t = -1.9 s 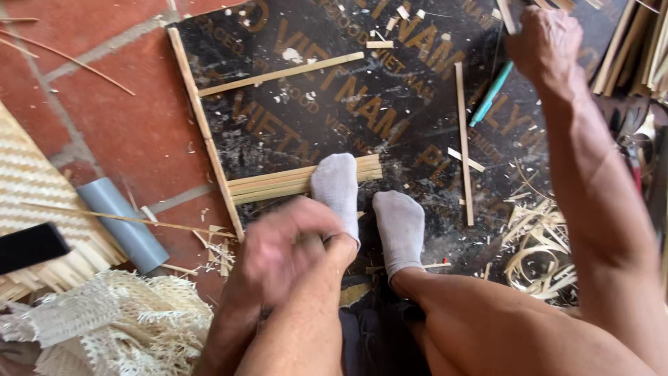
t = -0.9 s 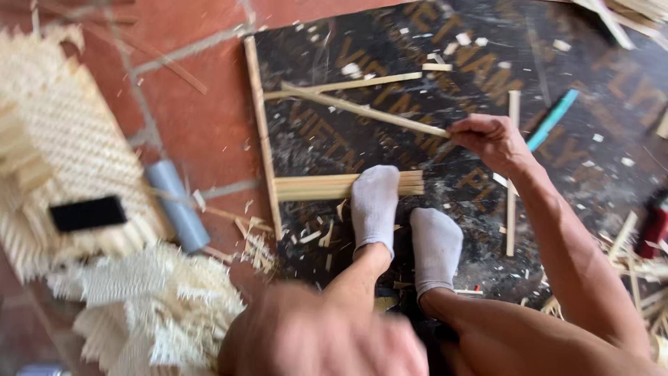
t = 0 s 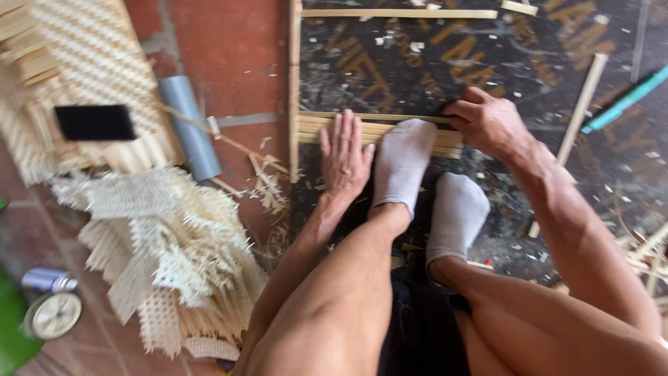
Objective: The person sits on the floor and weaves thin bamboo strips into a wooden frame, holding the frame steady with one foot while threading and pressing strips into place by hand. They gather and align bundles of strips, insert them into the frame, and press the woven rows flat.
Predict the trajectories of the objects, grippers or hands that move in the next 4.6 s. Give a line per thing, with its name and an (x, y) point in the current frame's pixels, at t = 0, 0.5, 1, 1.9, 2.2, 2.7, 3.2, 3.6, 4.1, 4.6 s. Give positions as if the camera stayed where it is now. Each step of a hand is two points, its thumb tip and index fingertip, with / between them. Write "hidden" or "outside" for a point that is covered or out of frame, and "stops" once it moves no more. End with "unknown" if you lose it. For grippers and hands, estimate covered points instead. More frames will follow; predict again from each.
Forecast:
thin bamboo strip: hidden hidden hidden hidden hidden hidden hidden hidden outside (404, 68)
left hand: (371, 148)/(354, 117) (368, 153)/(350, 124) (368, 152)/(348, 124) (374, 137)/(347, 108) (373, 142)/(346, 113) (368, 146)/(347, 115) (367, 148)/(344, 118) (367, 141)/(342, 113) (369, 121)/(346, 105) (367, 118)/(347, 103)
right hand: (451, 123)/(447, 115) (468, 119)/(469, 118) unknown

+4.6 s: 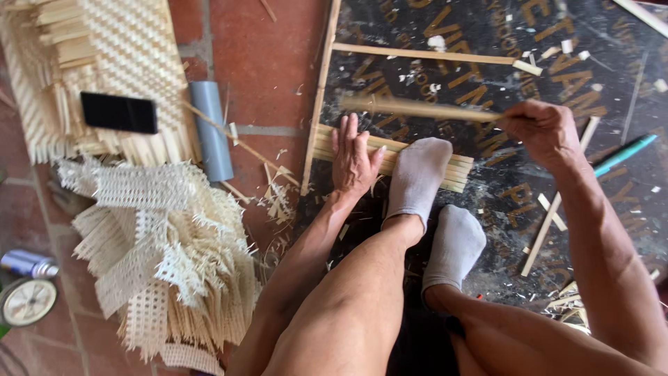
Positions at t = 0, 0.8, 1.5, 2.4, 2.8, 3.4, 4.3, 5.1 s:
long pale bamboo strip: (559, 196) (565, 202) (528, 123) (635, 142) (621, 211) (609, 207) stops
thin bamboo strip: (423, 109) (612, 64) hidden (613, 100) (613, 100) (588, 94) (391, 131) (390, 141)
left hand: (382, 148)/(365, 132) (382, 153)/(365, 137) (383, 147)/(361, 119) (374, 161)/(351, 135) (371, 163)/(348, 138) (375, 157)/(363, 134) (376, 153)/(354, 125) (370, 157)/(358, 132)
right hand: (503, 118)/(503, 116) (641, 105)/(640, 108) (446, 136)/(441, 131) (520, 157)/(533, 158) (525, 234)/(531, 232) (576, 129)/(594, 125) (457, 142)/(446, 135) (460, 162)/(461, 156)

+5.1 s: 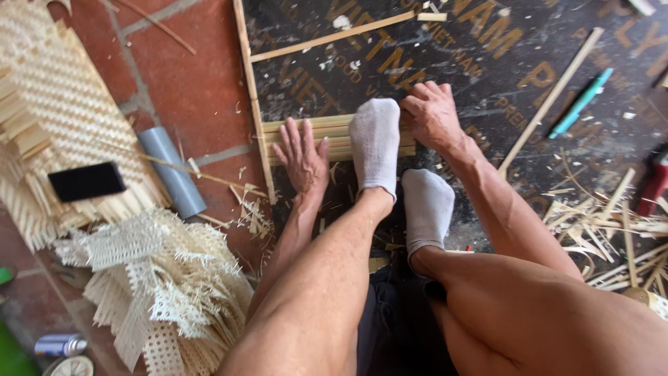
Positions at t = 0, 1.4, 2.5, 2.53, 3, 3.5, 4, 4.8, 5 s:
thin bamboo strip: hidden (352, 81) (333, 112) (334, 112) (334, 110) (334, 110) (334, 110) hidden hidden
thin bamboo strip: hidden hidden hidden hidden hidden outside (383, 69) (333, 97) (333, 101)
left hand: (324, 140)/(305, 120) (341, 126)/(314, 104) (338, 132)/(306, 114) (337, 132)/(306, 114) (335, 133)/(303, 116) (334, 135)/(302, 116) (333, 122)/(304, 106) stops
right hand: (404, 116)/(403, 110) (433, 68)/(422, 66) (402, 106)/(401, 101) (402, 106)/(401, 101) unknown

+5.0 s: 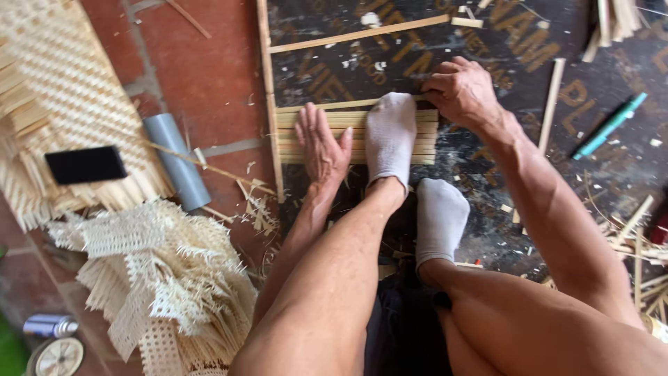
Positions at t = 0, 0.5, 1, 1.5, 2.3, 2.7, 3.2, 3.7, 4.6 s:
thin bamboo strip: hidden hidden hidden outside (352, 92) (352, 103) (353, 105) (353, 105) hidden
thin bamboo strip: hidden hidden hidden hidden hidden hidden hidden outside (355, 93)
left hand: (350, 129)/(318, 108) (348, 131)/(317, 110) (344, 126)/(317, 108) (346, 122)/(318, 105) (347, 115)/(315, 96) (346, 121)/(312, 103) (343, 127)/(309, 108) (342, 120)/(315, 102) (347, 117)/(317, 95)
right hand: (428, 95)/(427, 89) (469, 65)/(469, 67) (622, 24)/(624, 32) (655, 20)/(652, 17) (422, 86)/(415, 82) (425, 99)/(423, 93) outside/(608, 13) outside (425, 87)/(426, 82)

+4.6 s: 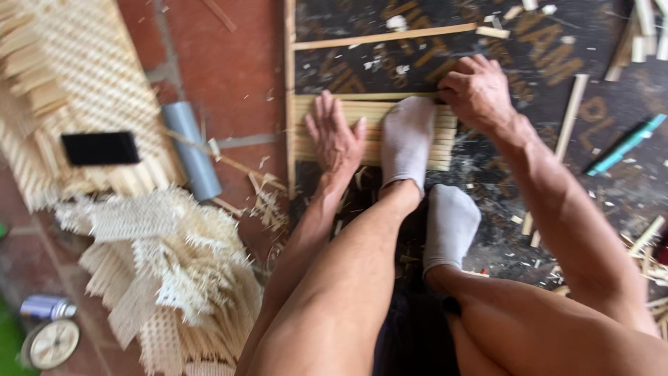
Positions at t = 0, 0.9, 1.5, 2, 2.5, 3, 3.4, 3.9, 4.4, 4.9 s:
thin bamboo strip: hidden hidden (407, 83) (371, 90) (371, 96) (370, 98) (370, 98) (370, 98) hidden hidden
thin bamboo strip: hidden hidden hidden hidden hidden hidden hidden outside (388, 81) (372, 87)
left hand: (363, 120)/(335, 96) (361, 124)/(342, 98) (368, 115)/(350, 88) (370, 116)/(350, 90) (366, 121)/(358, 96) (364, 121)/(355, 97) (366, 118)/(355, 94) (366, 120)/(356, 96) (370, 110)/(357, 85) (370, 115)/(358, 90)
right hand: (444, 96)/(446, 91) outside (481, 83)/(474, 80) (443, 90)/(440, 86) (450, 91)/(450, 88) (653, 8)/(650, 23) outside/(652, 2) outside (461, 79)/(457, 75) (446, 86)/(444, 81)

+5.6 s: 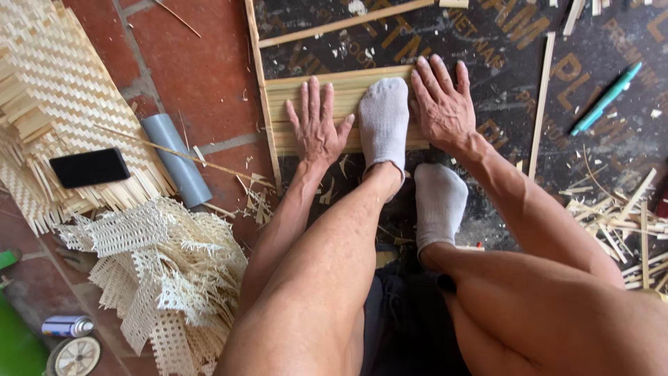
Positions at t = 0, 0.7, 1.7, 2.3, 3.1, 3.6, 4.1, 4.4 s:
thin bamboo strip: hidden hidden (374, 43) (344, 55) (345, 66) hidden hidden hidden
thin bamboo strip: hidden hidden hidden hidden (348, 17) (371, 44) (343, 59) (344, 67)
left hand: (350, 114)/(327, 82) (347, 122)/(323, 88) (350, 79)/(321, 59) (350, 82)/(322, 60) (347, 81)/(320, 59) (349, 79)/(317, 55) (349, 83)/(317, 60) (347, 88)/(312, 67)
right hand: (413, 96)/(417, 69) (419, 103)/(414, 71) (449, 25)/(444, 21) (395, 42)/(386, 39) outside/(415, 9) (431, 28)/(430, 30) (397, 46)/(395, 42) (413, 54)/(413, 48)

